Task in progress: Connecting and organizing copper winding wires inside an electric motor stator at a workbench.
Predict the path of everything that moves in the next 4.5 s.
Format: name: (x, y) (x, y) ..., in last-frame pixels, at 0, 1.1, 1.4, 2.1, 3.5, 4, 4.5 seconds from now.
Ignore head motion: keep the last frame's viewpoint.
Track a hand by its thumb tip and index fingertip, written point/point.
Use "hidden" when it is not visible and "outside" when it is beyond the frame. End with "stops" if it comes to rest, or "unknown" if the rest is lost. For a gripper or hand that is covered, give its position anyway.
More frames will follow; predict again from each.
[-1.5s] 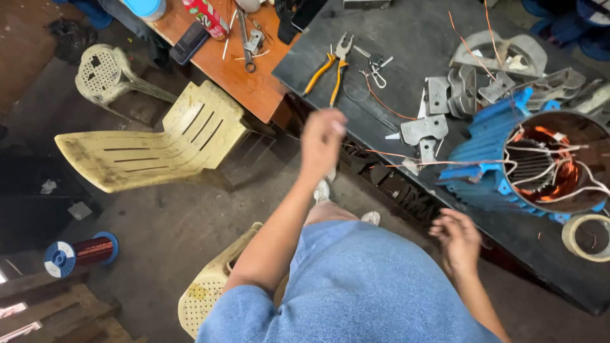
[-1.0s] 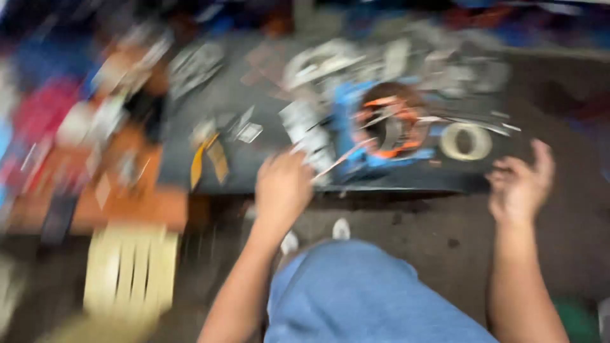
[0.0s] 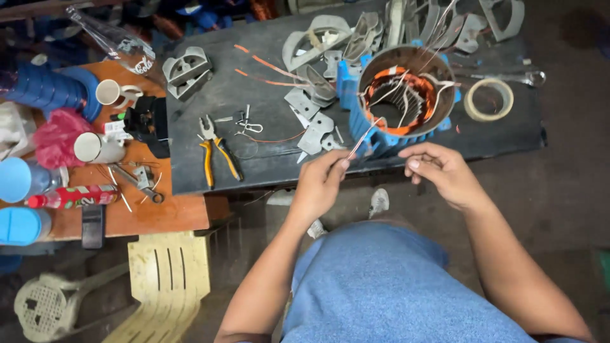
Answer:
long white-sleeved copper lead wires: (356, 147) (330, 174) (322, 182) (341, 171) (318, 171) (319, 168) (320, 166)
forked white-sleeved copper lead wires: (434, 43) (442, 63) (444, 59) (447, 50) (449, 20) stops
short white-sleeved copper lead wire: (448, 84) (448, 84) (448, 84) (448, 84) (444, 82) (447, 85) (461, 83)
left hand: (344, 162)/(355, 155) (403, 122)/(398, 99) (417, 123)/(407, 84) (442, 119)/(432, 121) (385, 88)/(390, 76) (374, 77)/(372, 73) (382, 72)/(374, 71)
right hand: (410, 165)/(403, 152) (427, 93)/(423, 90) (422, 100)/(420, 88) (488, 39)/(483, 38) (432, 80)/(419, 64) (440, 83)/(433, 82) (476, 81)/(466, 81)

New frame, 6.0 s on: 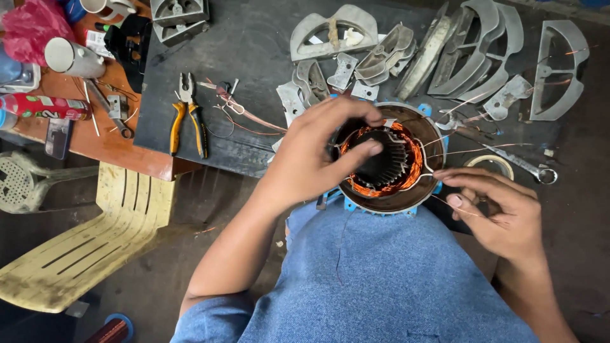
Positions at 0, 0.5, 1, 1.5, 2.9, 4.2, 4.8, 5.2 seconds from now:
forked white-sleeved copper lead wires: (462, 105) (462, 105) (462, 105) (462, 105) (462, 105) (462, 105) (439, 146) (447, 118)
left hand: (380, 145)/(378, 121) (360, 148)/(387, 122) (352, 156)/(362, 148) (356, 156)/(354, 153) (362, 173)/(368, 169) (367, 182)/(366, 178) (352, 185)/(358, 183) (352, 183)/(358, 183)
right hand: (447, 197)/(447, 183) (452, 214)/(451, 202) (394, 207)/(391, 193) (370, 179)/(365, 168) (377, 178)/(377, 163) (411, 174)/(376, 169) (433, 152)/(446, 149) (448, 121)/(440, 125)

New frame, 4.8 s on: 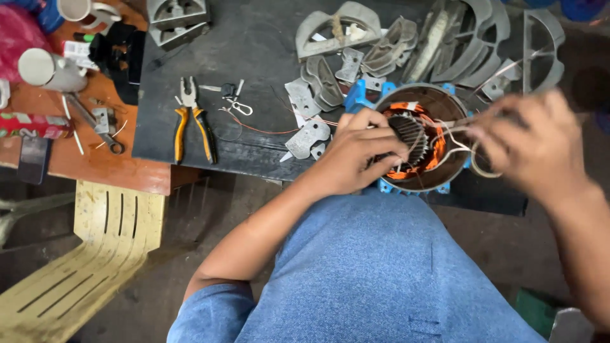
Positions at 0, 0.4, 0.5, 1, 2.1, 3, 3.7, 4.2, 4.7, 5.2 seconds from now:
thin copper wire strand: (412, 151) (416, 152) (416, 152) (430, 171) (425, 185) (422, 146) (420, 154) (413, 160) (404, 156) (411, 175)
forked white-sleeved copper lead wires: (462, 124) (459, 100) stops
right hand: (467, 126)/(481, 121) (467, 100)/(457, 106) (469, 100)/(458, 105) (507, 154)/(488, 136) (425, 164)/(417, 159) (414, 162)/(413, 156) (441, 176)/(435, 163) (410, 164)/(416, 157) (409, 164)/(406, 161) (426, 175)/(422, 166)

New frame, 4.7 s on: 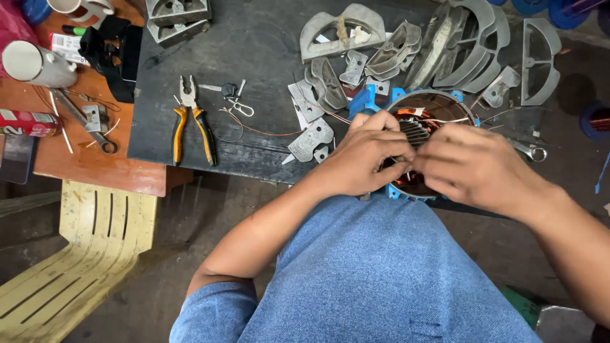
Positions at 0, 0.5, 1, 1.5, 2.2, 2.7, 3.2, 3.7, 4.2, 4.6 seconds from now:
thin copper wire strand: (414, 164) (421, 184) (426, 150) (428, 146) (427, 163) (417, 173) (422, 173) (426, 191) (414, 168) (434, 198)
right hand: (419, 172)/(416, 170) (436, 183)/(431, 175) (419, 162)/(423, 155) (419, 175)/(420, 171) (429, 178)/(425, 182) (421, 180)/(419, 174) (448, 182)/(446, 174) (425, 174)/(422, 170) (424, 170)/(421, 170) (447, 192)/(434, 197)

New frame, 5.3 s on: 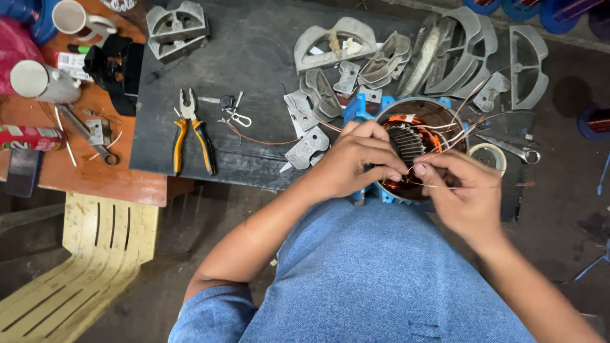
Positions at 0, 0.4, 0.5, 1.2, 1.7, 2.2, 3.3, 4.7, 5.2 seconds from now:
thin copper wire strand: (429, 185) (429, 184) (417, 167) (408, 177) (414, 165) (407, 169) (420, 193) (404, 171) (401, 174)
right hand: (418, 169)/(415, 163) (413, 170)/(420, 176) (409, 177)/(414, 180) (433, 176)/(415, 166) (412, 174)/(408, 174) (407, 175)/(405, 165) (407, 175)/(408, 174) (408, 179)/(405, 167) (422, 186)/(406, 174)

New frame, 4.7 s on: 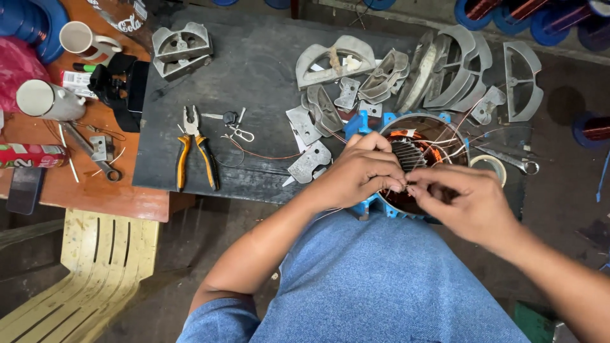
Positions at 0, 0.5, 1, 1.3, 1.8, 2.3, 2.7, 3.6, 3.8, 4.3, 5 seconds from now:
long white-sleeved copper lead wires: (329, 213) (329, 213) (329, 213) (329, 213) (307, 223) (283, 234) (334, 215) (341, 214) stops
thin copper wire strand: (408, 185) (405, 189) (413, 199) (465, 174) (427, 196) hidden hidden hidden hidden hidden hidden
left hand: (403, 187)/(405, 188) (402, 191)/(404, 190) (414, 203)/(409, 203) (480, 171)/(467, 176) (415, 201)/(414, 175) (384, 238)/(396, 233) (358, 272)/(364, 270) (398, 145)/(400, 128) (424, 161)/(443, 125) (434, 103)/(427, 102) (422, 140)/(423, 123)
right hand: (412, 193)/(409, 181) (426, 200)/(411, 188) (501, 195)/(494, 185) (418, 184)/(408, 177) (472, 141)/(464, 139) (594, 179)/(575, 185) (544, 182)/(543, 177) (491, 163)/(493, 150) (490, 163)/(493, 157) (498, 159)/(505, 169) (553, 137)/(555, 131)

